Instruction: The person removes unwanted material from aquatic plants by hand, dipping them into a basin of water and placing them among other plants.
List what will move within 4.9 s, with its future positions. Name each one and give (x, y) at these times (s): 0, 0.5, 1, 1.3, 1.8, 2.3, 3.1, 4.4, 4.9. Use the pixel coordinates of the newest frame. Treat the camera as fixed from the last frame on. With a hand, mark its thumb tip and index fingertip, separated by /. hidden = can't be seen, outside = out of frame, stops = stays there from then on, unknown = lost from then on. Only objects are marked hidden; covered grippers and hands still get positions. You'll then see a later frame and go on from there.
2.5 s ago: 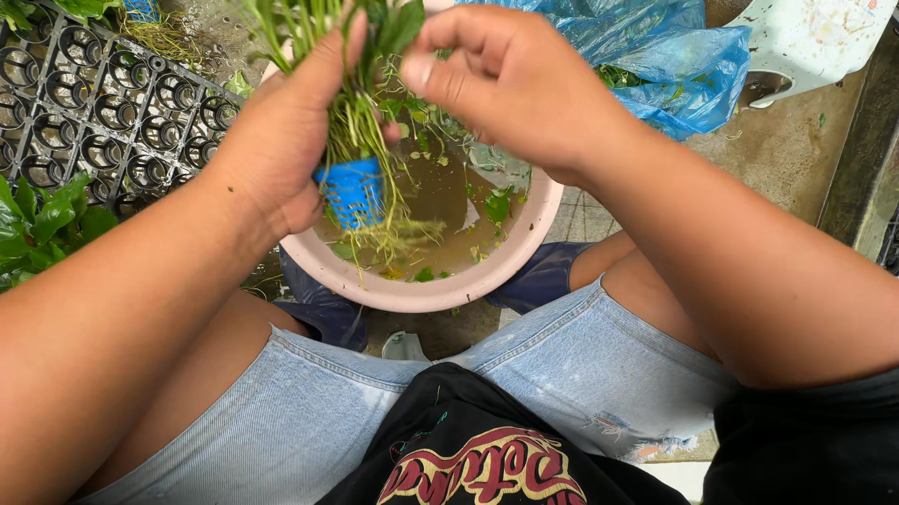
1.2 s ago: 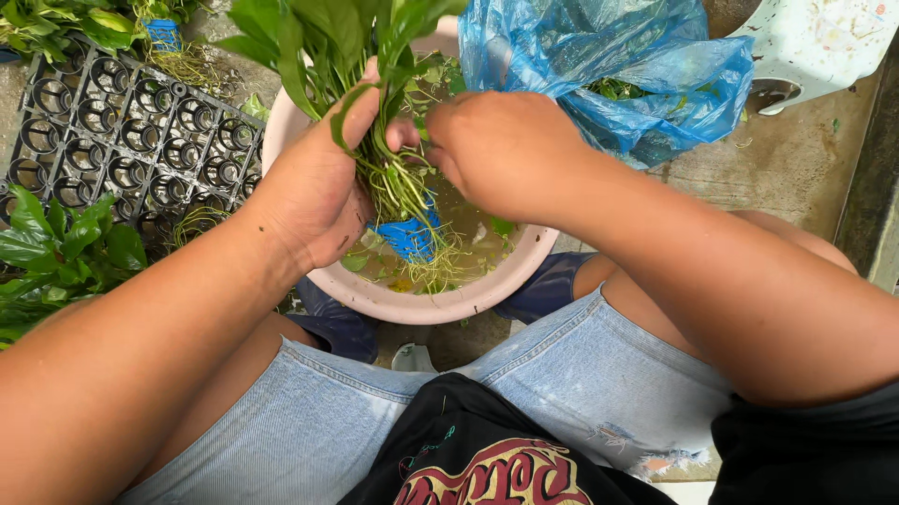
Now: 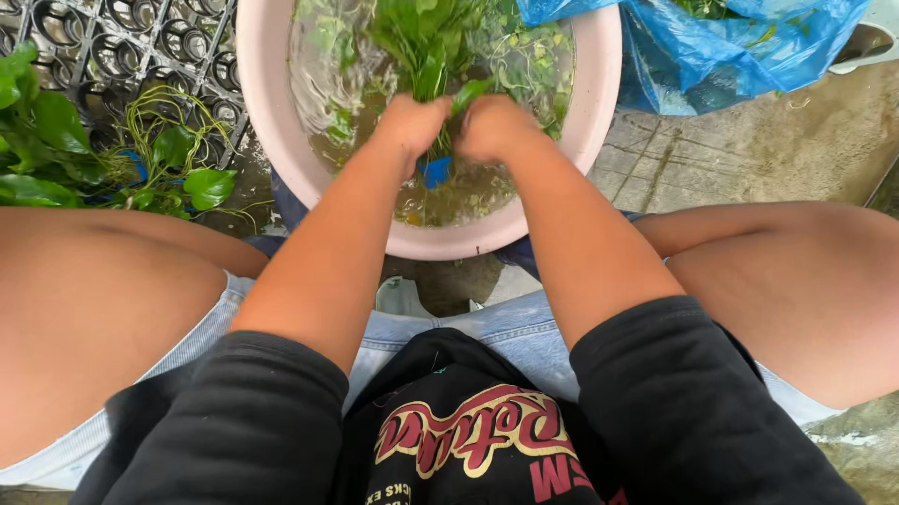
leafy aquatic plant in blue net pot: (428, 77) (124, 100) outside outside outside outside outside outside hidden
right hand: (462, 141)/(470, 142) (288, 47)/(309, 23) outside outside (11, 214)/(19, 195) outside outside outside outside

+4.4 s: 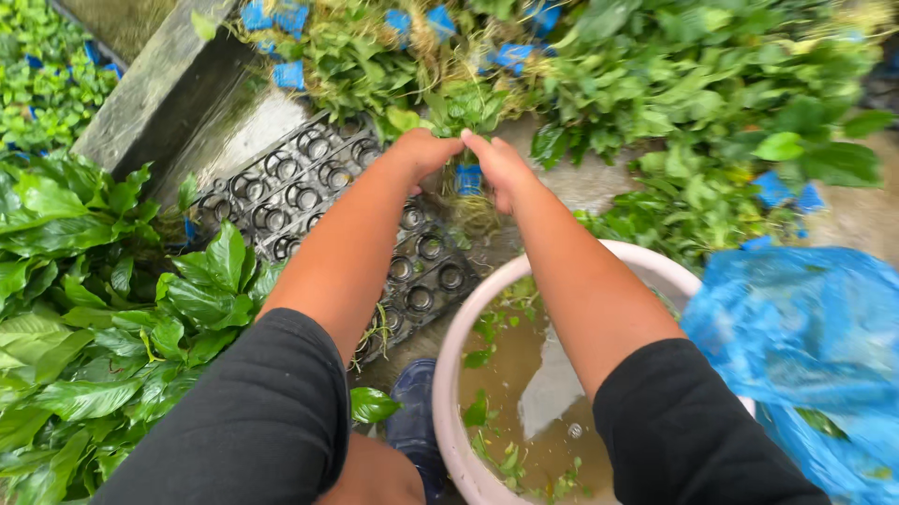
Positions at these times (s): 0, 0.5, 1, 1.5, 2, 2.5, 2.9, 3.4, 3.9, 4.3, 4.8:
leafy aquatic plant in blue net pot: (466, 133) (699, 219) (864, 488) (788, 450) (724, 425) (753, 443) (795, 474) (803, 491) (724, 447) (689, 413) (665, 399)
left hand: (466, 142)/(427, 131) (692, 237)/(627, 202) outside/(734, 502) (851, 499)/(825, 459) (788, 486)/(754, 433) outside/(774, 443) outside outside (783, 502)/(766, 448) (743, 448)/(742, 425) (710, 417)/(726, 422)
right hand: (462, 132)/(485, 142) (673, 292)/(693, 247) outside outside outside outside outside/(795, 503) outside outside outside outside

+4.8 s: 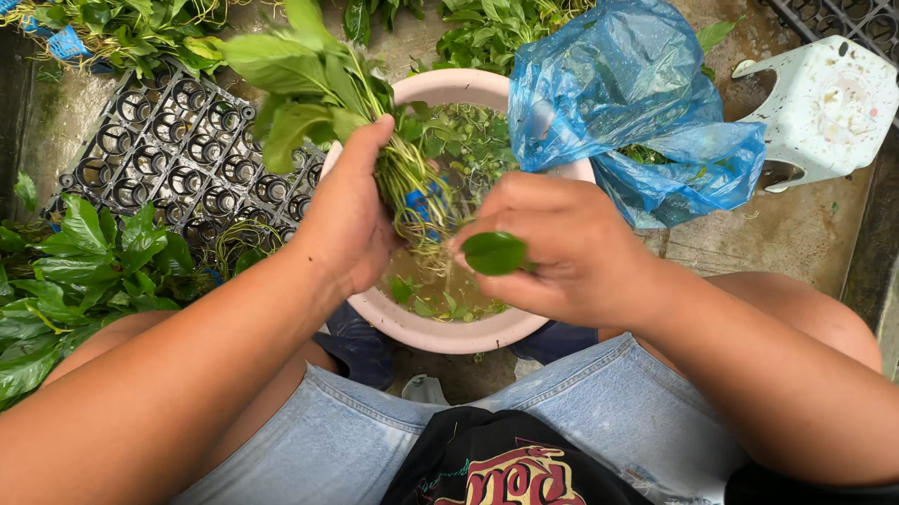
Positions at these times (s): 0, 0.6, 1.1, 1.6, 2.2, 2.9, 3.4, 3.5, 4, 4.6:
leafy aquatic plant in blue net pot: (368, 129) (389, 129) (403, 128) (378, 106) (416, 122) (414, 126) (397, 117) (402, 119) (400, 117) (445, 114)
left hand: (394, 123)/(438, 136) (411, 128)/(447, 131) (424, 134)/(458, 125) (389, 102)/(429, 114) (426, 135)/(457, 132) (421, 138)/(456, 131) (390, 109)/(441, 115) (395, 111)/(444, 124) (421, 109)/(453, 119) (445, 131)/(445, 116)
right hand: (466, 247)/(458, 238) (481, 205)/(480, 205) (490, 173)/(496, 166) (474, 196)/(470, 149) (485, 188)/(481, 184) (477, 196)/(479, 199) (490, 173)/(492, 179) (487, 180)/(491, 171) (507, 183)/(509, 196) (483, 196)/(498, 212)

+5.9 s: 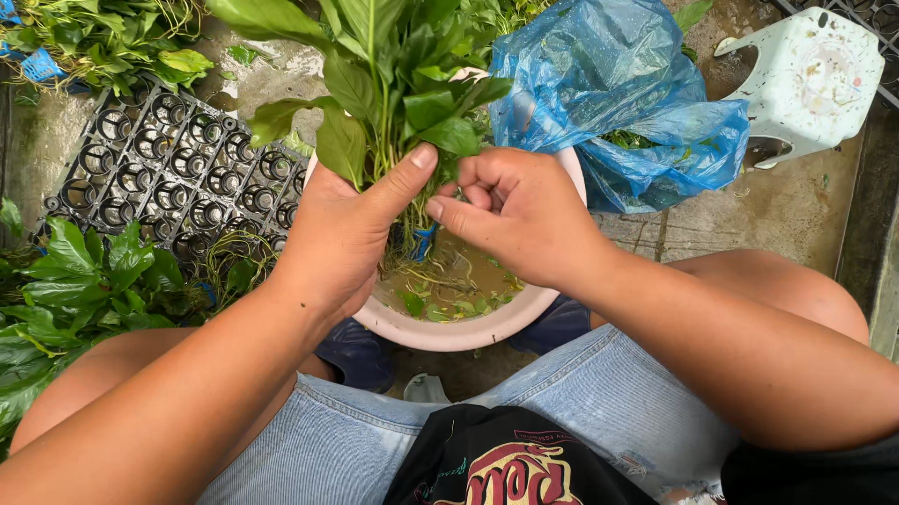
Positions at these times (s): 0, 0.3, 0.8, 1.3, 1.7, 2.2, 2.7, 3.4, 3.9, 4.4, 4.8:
leafy aquatic plant in blue net pot: (400, 112) (402, 119) (374, 90) (393, 126) (346, 94) (374, 116) (398, 130) (387, 134) (411, 148) (354, 149) (410, 178)
left hand: (424, 152)/(411, 108) (415, 141)/(413, 102) (350, 87)/(374, 66) (359, 102)/(397, 106) (313, 84)/(329, 57) (377, 110)/(373, 80) (398, 130)/(407, 101) (407, 145)/(407, 98) (412, 147)/(431, 126) (367, 114)/(382, 125) (405, 141)/(443, 170)
right hand: (434, 202)/(485, 215) (434, 200)/(492, 211) (460, 166)/(451, 150) (445, 173)/(456, 173) (472, 190)/(453, 173) (475, 193)/(469, 211) (455, 188)/(461, 192) (430, 205)/(426, 175) (437, 219)/(438, 216) (458, 216)/(475, 221) (461, 189)/(448, 161)

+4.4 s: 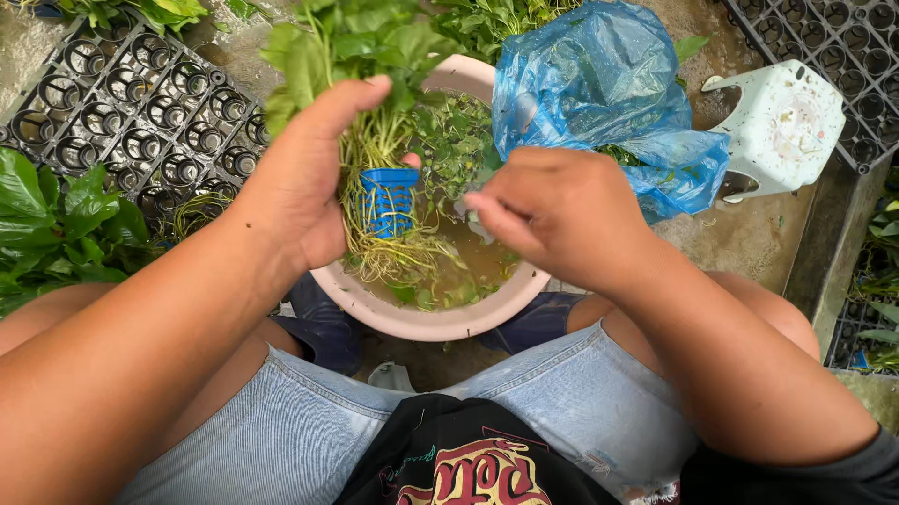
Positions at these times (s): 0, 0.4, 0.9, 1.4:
leafy aquatic plant in blue net pot: (372, 119) (424, 157) (412, 157) (388, 120)
left hand: (393, 84)/(403, 99) (426, 119)/(457, 154) (398, 114)/(456, 162) (373, 73)/(423, 103)
right hand: (470, 201)/(484, 209) (477, 174)/(470, 143) (481, 172)/(480, 149) (512, 206)/(523, 206)

